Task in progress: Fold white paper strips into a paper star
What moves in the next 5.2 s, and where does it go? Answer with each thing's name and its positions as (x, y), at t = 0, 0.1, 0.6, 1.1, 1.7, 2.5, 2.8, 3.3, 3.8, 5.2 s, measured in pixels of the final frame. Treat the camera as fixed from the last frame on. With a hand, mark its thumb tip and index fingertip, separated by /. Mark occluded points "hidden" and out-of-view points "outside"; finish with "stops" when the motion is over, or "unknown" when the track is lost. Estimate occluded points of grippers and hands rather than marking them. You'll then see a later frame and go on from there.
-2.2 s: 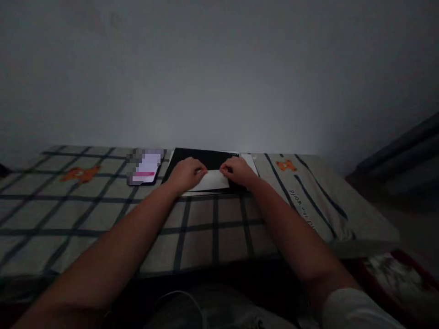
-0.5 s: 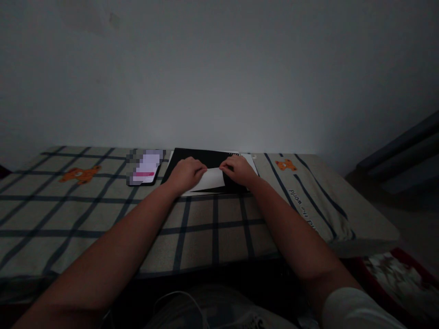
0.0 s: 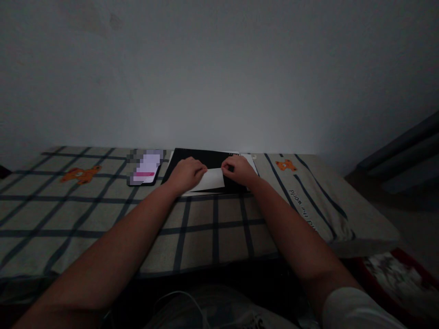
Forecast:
folded white paper: (206, 180) (206, 180) (204, 176) (204, 176) (204, 176) (204, 176) (205, 178) (206, 180) (208, 173) (219, 175)
left hand: (206, 170)/(207, 172) (206, 171)/(207, 172) (203, 166)/(204, 167) (202, 166)/(204, 167) (202, 166)/(204, 168) (203, 167)/(204, 168) (207, 170)/(207, 170) (212, 179)/(214, 172) (208, 169)/(209, 164) (219, 175)/(216, 169)
right hand: (224, 170)/(223, 170) (224, 170)/(223, 170) (222, 167)/(222, 166) (218, 181)/(215, 168) (219, 180)/(215, 170) (218, 178)/(219, 176) (219, 174)/(220, 173) (218, 172)/(217, 172) (222, 163)/(220, 156) (213, 168)/(212, 166)

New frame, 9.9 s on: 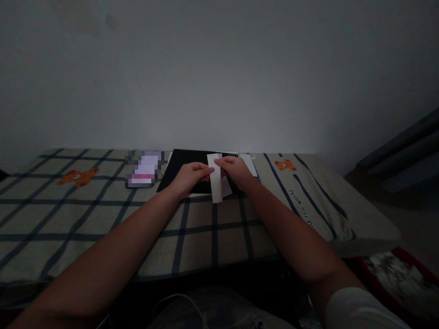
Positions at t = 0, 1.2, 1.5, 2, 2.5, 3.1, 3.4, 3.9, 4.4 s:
folded white paper: (216, 178) (215, 179) (216, 180) (215, 181) (215, 175) (214, 171) (214, 171) (215, 167) (213, 165)

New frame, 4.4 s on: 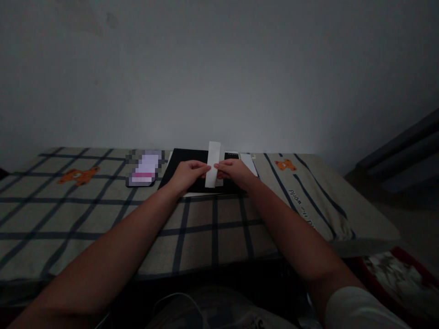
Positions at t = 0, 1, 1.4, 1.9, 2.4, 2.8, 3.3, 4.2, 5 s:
folded white paper: (213, 164) (215, 159) (213, 158) (213, 156) (211, 154) (211, 151) (210, 151) (213, 166) (214, 173)

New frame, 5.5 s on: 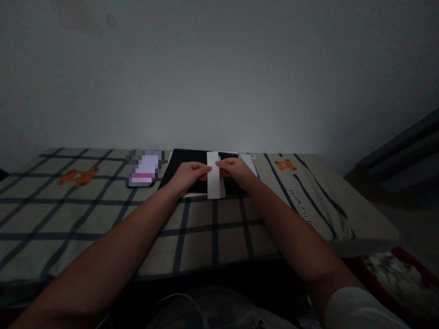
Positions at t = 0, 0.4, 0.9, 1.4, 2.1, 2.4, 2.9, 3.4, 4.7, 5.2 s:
folded white paper: (214, 175) (215, 175) (215, 179) (216, 181) (213, 175) (213, 172) (207, 165) (203, 160) (215, 165) (212, 162)
left hand: (213, 168)/(211, 170) (213, 168)/(211, 170) (214, 171)/(210, 174) (214, 172)/(210, 175) (212, 166)/(207, 170) (210, 164)/(207, 168) (204, 159)/(202, 163) (197, 155)/(197, 160) (204, 160)/(204, 159) (210, 164)/(204, 153)
right hand: (215, 164)/(217, 169) (218, 160)/(218, 167) (217, 160)/(220, 167) (218, 160)/(220, 165) (214, 166)/(215, 168) (213, 166)/(214, 170) (212, 171)/(212, 171) (212, 172)/(211, 171) (222, 157)/(222, 159) (219, 158)/(218, 160)

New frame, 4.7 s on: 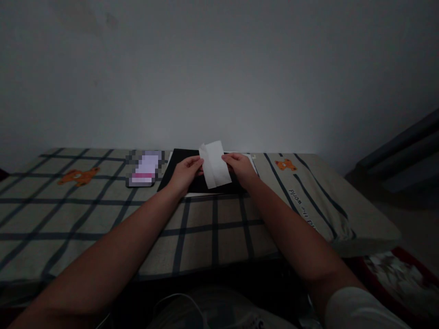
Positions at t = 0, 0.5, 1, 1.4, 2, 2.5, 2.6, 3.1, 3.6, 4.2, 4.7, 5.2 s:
left hand: (204, 160)/(204, 159) (210, 164)/(204, 153) (206, 163)/(195, 146) (206, 158)/(207, 157) (206, 159)/(209, 158) (213, 165)/(215, 162) (212, 164)/(215, 161) (211, 161)/(218, 161) (212, 166)/(210, 161) (216, 172)/(211, 163) stops
right hand: (222, 157)/(222, 159) (219, 158)/(219, 160) (215, 163)/(213, 164) (211, 168)/(213, 171) (214, 168)/(212, 163) (215, 168)/(218, 161) (212, 170)/(216, 164) (213, 172)/(216, 161) (214, 168)/(217, 164) (219, 157)/(220, 159) (220, 157)/(220, 159) (218, 156)/(219, 163)

